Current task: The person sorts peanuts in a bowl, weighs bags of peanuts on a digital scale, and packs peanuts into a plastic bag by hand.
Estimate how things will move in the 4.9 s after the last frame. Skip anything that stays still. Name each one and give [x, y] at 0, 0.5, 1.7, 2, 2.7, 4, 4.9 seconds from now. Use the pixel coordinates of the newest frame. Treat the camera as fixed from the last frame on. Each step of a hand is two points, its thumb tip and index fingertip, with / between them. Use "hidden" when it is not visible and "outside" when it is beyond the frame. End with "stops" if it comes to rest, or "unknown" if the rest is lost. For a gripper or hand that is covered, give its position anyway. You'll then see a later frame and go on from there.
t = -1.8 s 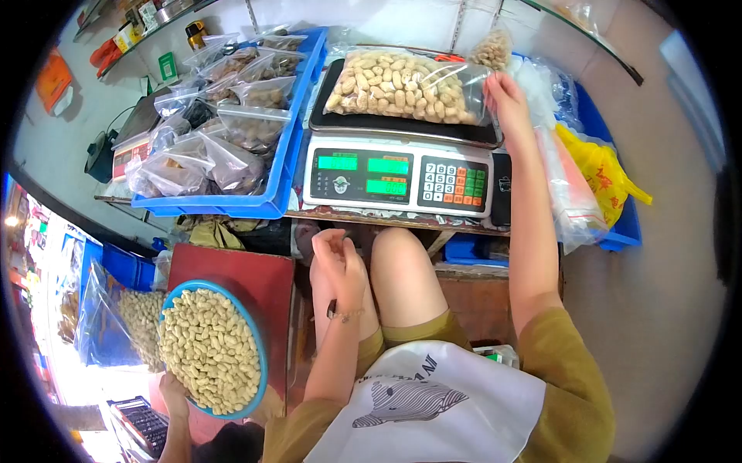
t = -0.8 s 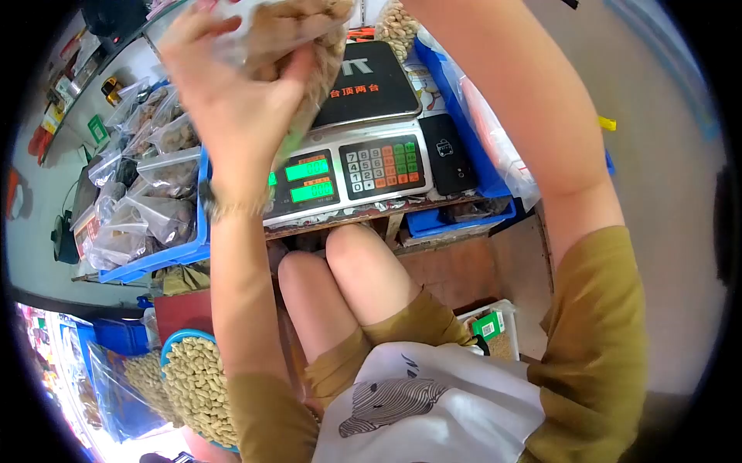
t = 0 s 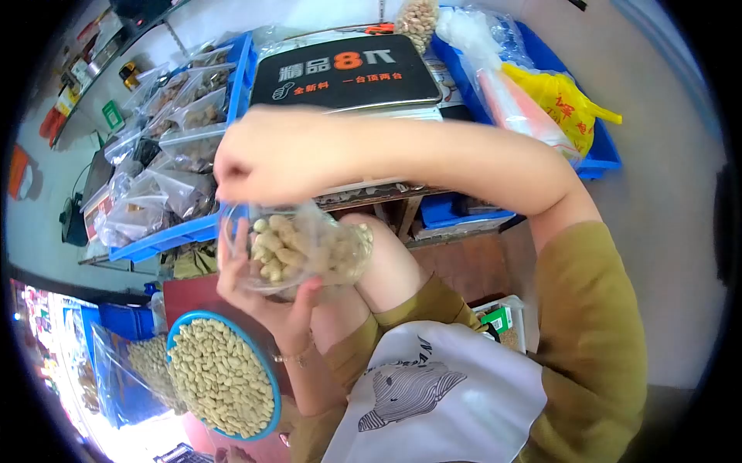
clear zip bag filled with peanuts: [299, 249] [310, 261] [320, 272] [320, 265] [300, 244] [307, 246] [314, 256]
left hand: [318, 271]/[237, 252] [275, 297]/[246, 304] [270, 326]/[256, 334] [254, 314]/[247, 318] [205, 255]/[195, 257] [213, 264]/[207, 256] [248, 267]/[239, 261]
right hand: [240, 192]/[252, 180] [449, 80]/[446, 75] [356, 268]/[346, 252] [375, 245]/[379, 226] [343, 186]/[354, 168] [338, 184]/[343, 174] [330, 217]/[331, 207]

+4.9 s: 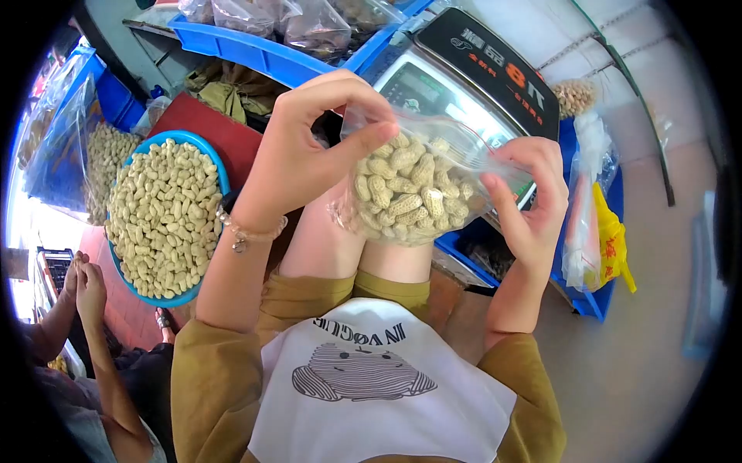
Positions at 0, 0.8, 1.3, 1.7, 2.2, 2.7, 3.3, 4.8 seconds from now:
clear zip bag filled with peanuts: [412, 183] [412, 187] [411, 195] [409, 200] [406, 204] [408, 169] [409, 156] [519, 191]
left hand: [387, 136]/[384, 122] [405, 138]/[400, 127] [422, 154]/[421, 146] [434, 161]/[432, 149] [429, 156]/[432, 145] [356, 96]/[385, 97] [398, 218]/[368, 133] [522, 238]/[529, 173]
right hand: [489, 170]/[503, 165] [487, 177]/[499, 171] [475, 178]/[482, 167] [472, 176]/[479, 167] [455, 164]/[467, 167] [548, 163]/[553, 156] outside/[589, 452] [528, 253]/[558, 201]

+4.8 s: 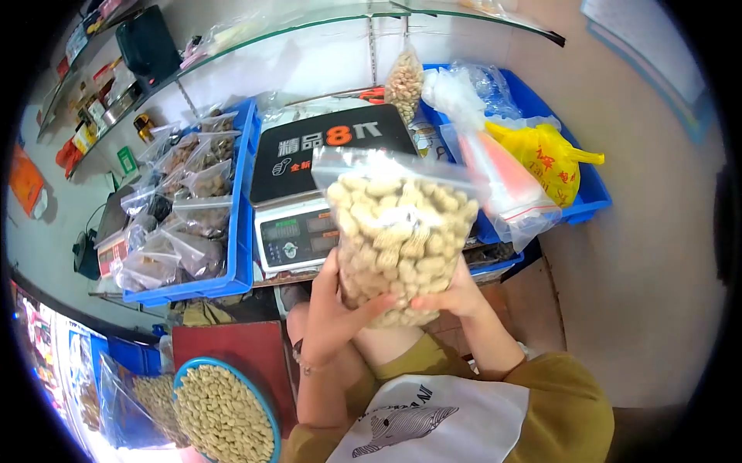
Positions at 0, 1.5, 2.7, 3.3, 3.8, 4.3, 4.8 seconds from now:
clear zip bag filled with peanuts: [397, 237] [372, 78] [390, 85] [390, 85] [390, 85] hidden hidden
empty clear zip bag with red seal line: hidden hidden [529, 226] [555, 263] [548, 300] [435, 363] [364, 336]
left hand: [394, 298]/[364, 243] [372, 211]/[362, 184] [513, 240]/[527, 225] [513, 224]/[513, 207] [496, 332]/[498, 277] [376, 349]/[395, 326] [356, 367]/[366, 361]
right hand: [410, 303]/[418, 223] [361, 80]/[394, 84] [529, 241]/[534, 236] [580, 285]/[590, 287] [594, 280]/[589, 264] [479, 251]/[468, 253] [408, 268]/[418, 262]

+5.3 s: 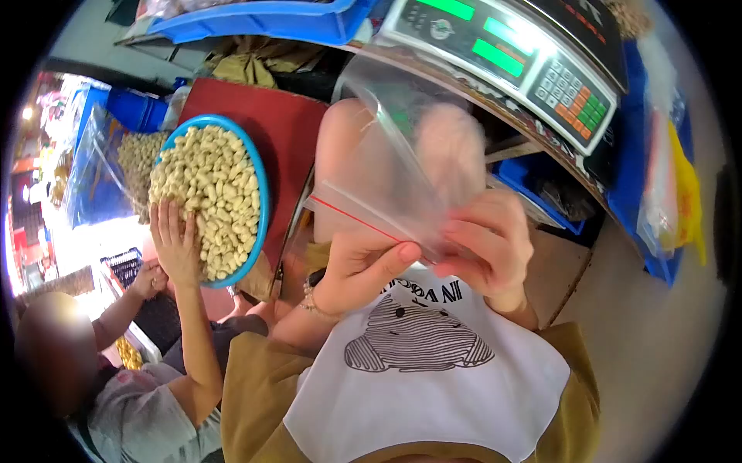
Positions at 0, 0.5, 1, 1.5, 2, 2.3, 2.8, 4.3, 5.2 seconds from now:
empty clear zip bag with red seal line: [394, 168] [362, 154] [389, 152] [400, 155] [381, 164] [360, 168] [314, 184] [247, 365] [246, 272]
left hand: [427, 254]/[432, 241] [399, 242]/[382, 240] [437, 238]/[423, 228] [423, 215]/[409, 219] [407, 210]/[393, 195] [380, 196]/[350, 167] [313, 211]/[296, 194] [269, 408]/[246, 388] [255, 293]/[243, 282]
right hand: [426, 268]/[444, 223] [380, 259]/[390, 224] [435, 221]/[444, 211] [448, 198]/[455, 203] [414, 214]/[408, 183] [411, 218]/[394, 185] [366, 203]/[334, 183] [276, 353]/[257, 353] [242, 254]/[227, 251]

